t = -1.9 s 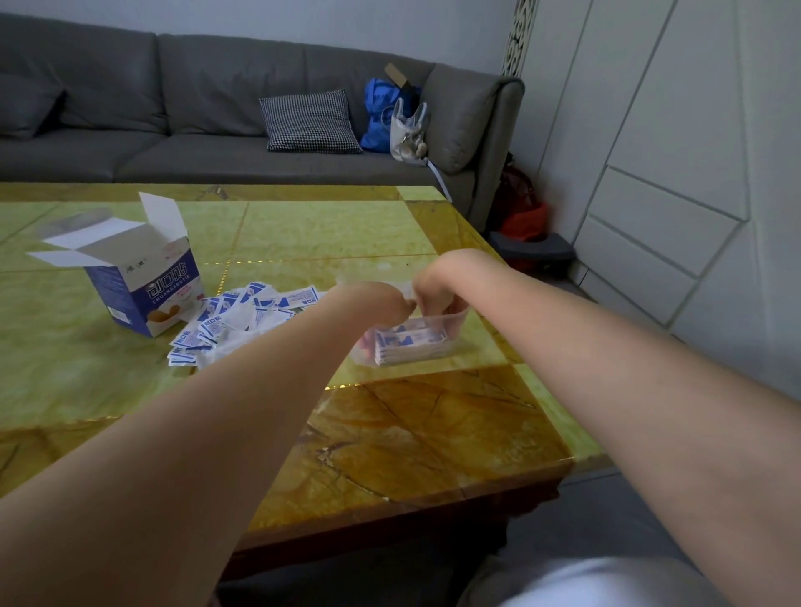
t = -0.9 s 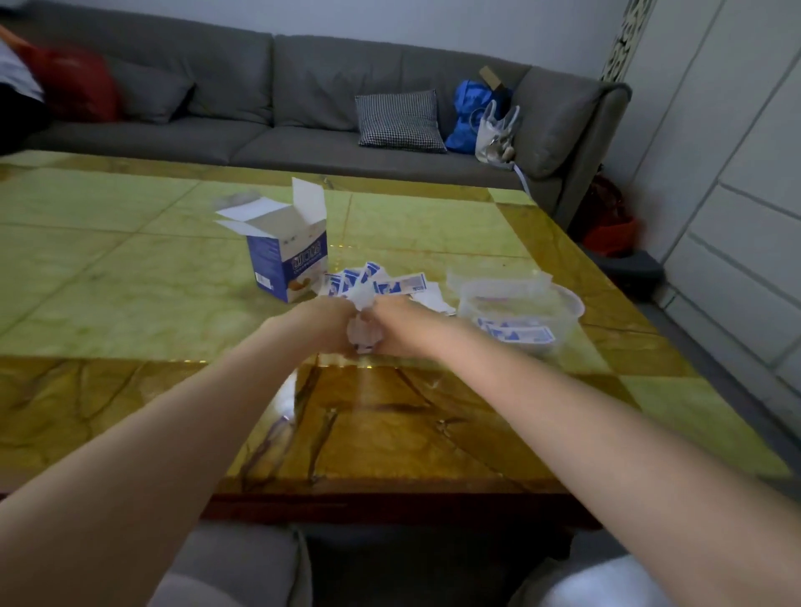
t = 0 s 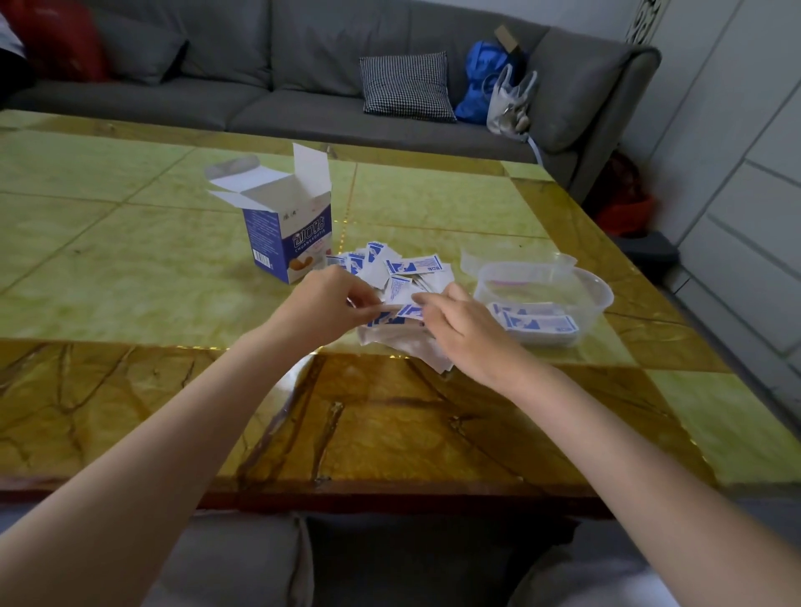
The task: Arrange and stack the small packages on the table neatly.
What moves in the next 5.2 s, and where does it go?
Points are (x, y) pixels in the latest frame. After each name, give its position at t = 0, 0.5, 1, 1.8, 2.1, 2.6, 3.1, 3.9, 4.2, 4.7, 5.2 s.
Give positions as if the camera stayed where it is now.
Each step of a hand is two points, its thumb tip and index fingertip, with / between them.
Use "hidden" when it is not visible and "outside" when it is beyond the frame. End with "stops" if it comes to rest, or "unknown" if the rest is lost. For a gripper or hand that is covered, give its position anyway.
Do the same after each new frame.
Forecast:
stack of blue and white bandage packets: (400, 314) (408, 333) (406, 323) (409, 316) (434, 293) (394, 301) (415, 337) (445, 307) (436, 323) (361, 375) (427, 326)
left hand: (382, 303)/(382, 303) (394, 312)/(379, 326) (390, 299)/(389, 301) (359, 276)/(359, 271) (389, 301)/(408, 294) (387, 305)/(400, 290) (396, 361)/(404, 324) (382, 348)/(373, 344) (374, 360)/(380, 335) (338, 318)/(342, 312) (363, 358)/(357, 348)
right hand: (416, 302)/(409, 292) (423, 324)/(415, 321) (426, 324)/(432, 317) (426, 317)/(425, 324) (435, 287)/(418, 290) (404, 319)/(412, 324) (434, 350)/(430, 328) (454, 318)/(455, 321) (445, 328)/(454, 345) (369, 373)/(370, 360) (428, 332)/(418, 317)

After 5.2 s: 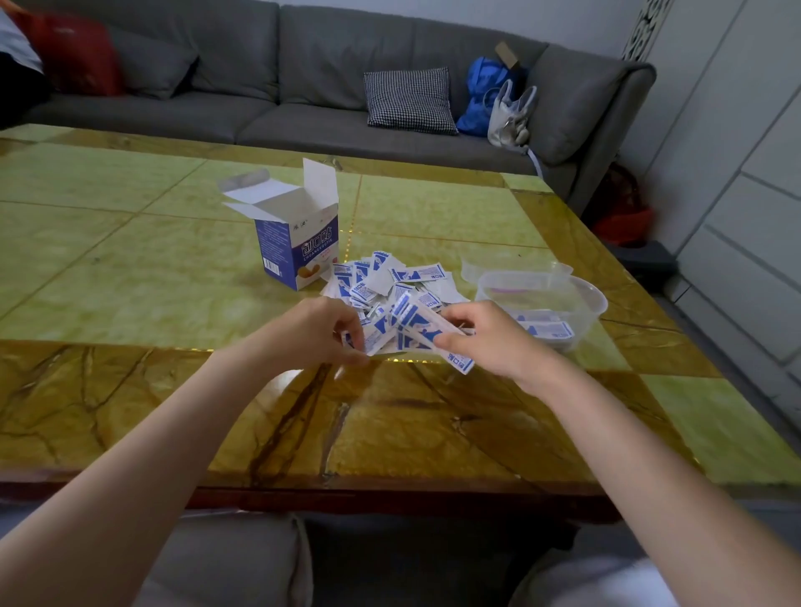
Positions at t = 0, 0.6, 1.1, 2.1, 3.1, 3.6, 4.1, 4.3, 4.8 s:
stack of blue and white bandage packets: (429, 330) (448, 272) (406, 333) (414, 344) (486, 270) (540, 293) (542, 316) stops
left hand: (368, 361)/(363, 351) (388, 333)/(380, 318) (381, 334)/(396, 313) (383, 331)/(388, 314) (433, 273)/(436, 274) (501, 285)/(501, 278) (487, 293)/(499, 296) (491, 292)/(500, 299) (494, 298)/(501, 304)
right hand: (430, 336)/(421, 322) (441, 282)/(443, 266) (425, 335)/(419, 329) (444, 348)/(424, 341) (521, 263)/(519, 252) (567, 293)/(560, 292) (562, 299)/(560, 305) (562, 298)/(549, 307) (553, 320)/(552, 302)

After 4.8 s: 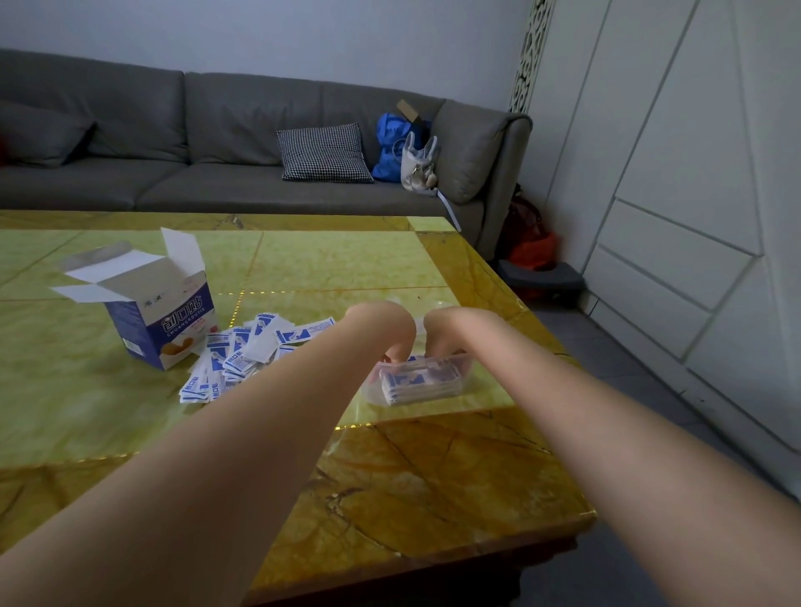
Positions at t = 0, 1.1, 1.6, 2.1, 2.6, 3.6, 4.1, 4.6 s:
stack of blue and white bandage packets: (419, 368) (353, 380) stops
stack of blue and white bandage packets: hidden (261, 380) (279, 380) (283, 450) (282, 372) (288, 336) (274, 353) (268, 349)
left hand: (379, 349)/(381, 357) (247, 393)/(245, 358) (254, 425)/(258, 407) (289, 389)/(294, 366) (253, 403)/(259, 342) (252, 345)/(255, 344) (273, 363)/(285, 348) (265, 362)/(271, 350)
right hand: (438, 365)/(440, 344) (270, 394)/(270, 374) (302, 380)/(296, 381) (277, 453)/(263, 449) (294, 379)/(285, 377) (305, 334)/(301, 332) (280, 351)/(278, 348) (292, 338)/(284, 334)

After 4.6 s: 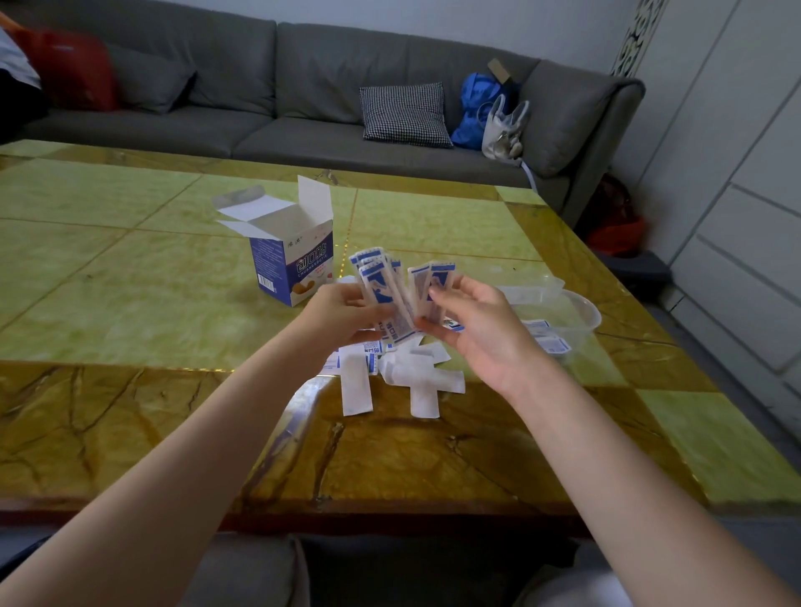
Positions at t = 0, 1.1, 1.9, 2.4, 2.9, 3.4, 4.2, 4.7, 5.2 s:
stack of blue and white bandage packets: (400, 298) (401, 326) (398, 335) (408, 321) (402, 367) (418, 361) (425, 361) (428, 364) (431, 365)
left hand: (395, 310)/(396, 300) (387, 316)/(386, 307) (402, 335)/(398, 321) (403, 323)/(420, 307) (397, 382)/(397, 345) (398, 356)/(399, 334) (387, 335)/(398, 330) (394, 340)/(399, 331) (397, 342)/(403, 334)
right hand: (426, 291)/(421, 285) (412, 332)/(424, 321) (430, 284)/(426, 273) (406, 325)/(420, 321) (433, 366)/(415, 356) (440, 370)/(429, 364) (452, 367)/(440, 370) (458, 364)/(441, 363) (464, 380)/(449, 368)

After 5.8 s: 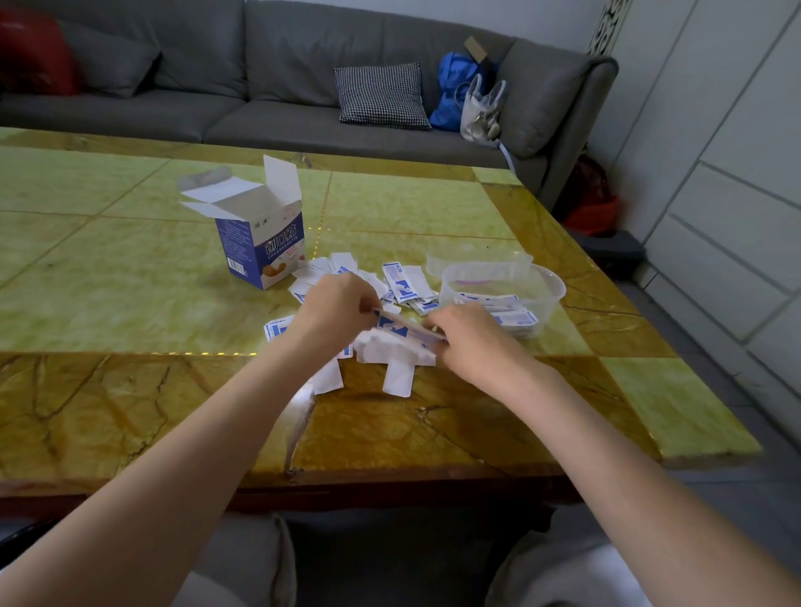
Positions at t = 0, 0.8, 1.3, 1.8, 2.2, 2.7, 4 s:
stack of blue and white bandage packets: (408, 330) (503, 309) stops
stack of blue and white bandage packets: hidden hidden hidden hidden (365, 343) (366, 304) (416, 281)
left hand: (373, 310)/(380, 304) (468, 278)/(467, 282) (473, 284)/(470, 299) (397, 247)/(396, 251) (346, 364)/(348, 316) (346, 305)/(350, 276) (333, 297)/(328, 287)
right hand: (436, 337)/(418, 330) (527, 292)/(523, 288) (539, 288)/(538, 288) (455, 252)/(436, 263) (392, 365)/(388, 331) (384, 302)/(406, 301) (421, 272)/(417, 259)

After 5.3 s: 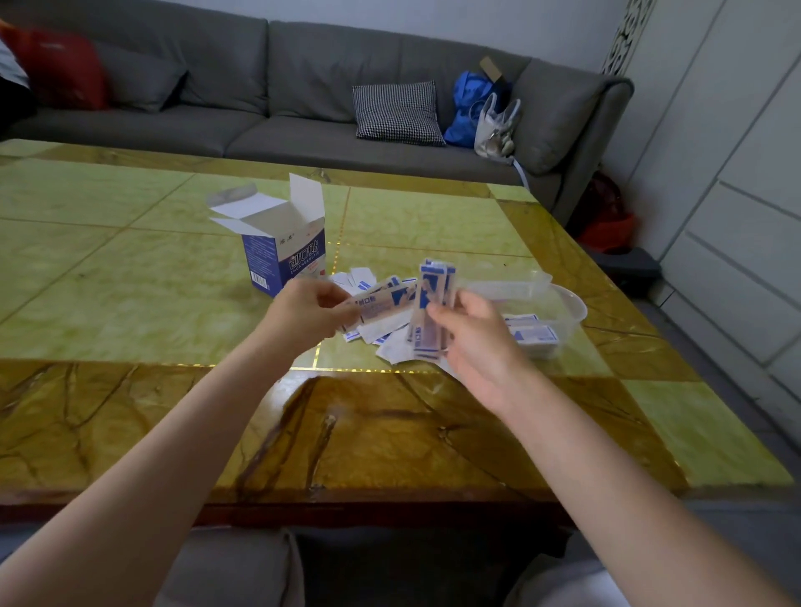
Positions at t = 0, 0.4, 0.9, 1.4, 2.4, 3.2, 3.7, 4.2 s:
stack of blue and white bandage packets: (432, 309) (419, 305) (409, 352) (412, 372) (419, 367) (417, 371) (492, 266) (514, 302)
left hand: (358, 302)/(360, 304) (390, 319)/(382, 319) (391, 350)/(395, 329) (389, 365)/(386, 356) (385, 351)/(388, 343) (383, 354)/(385, 350) (455, 267)/(454, 265) (481, 294)/(484, 287)
right hand: (429, 307)/(417, 294) (424, 293)/(415, 283) (425, 345)/(413, 339) (432, 382)/(430, 376) (442, 361)/(426, 360) (442, 373)/(421, 366) (528, 269)/(529, 258) (547, 289)/(533, 287)

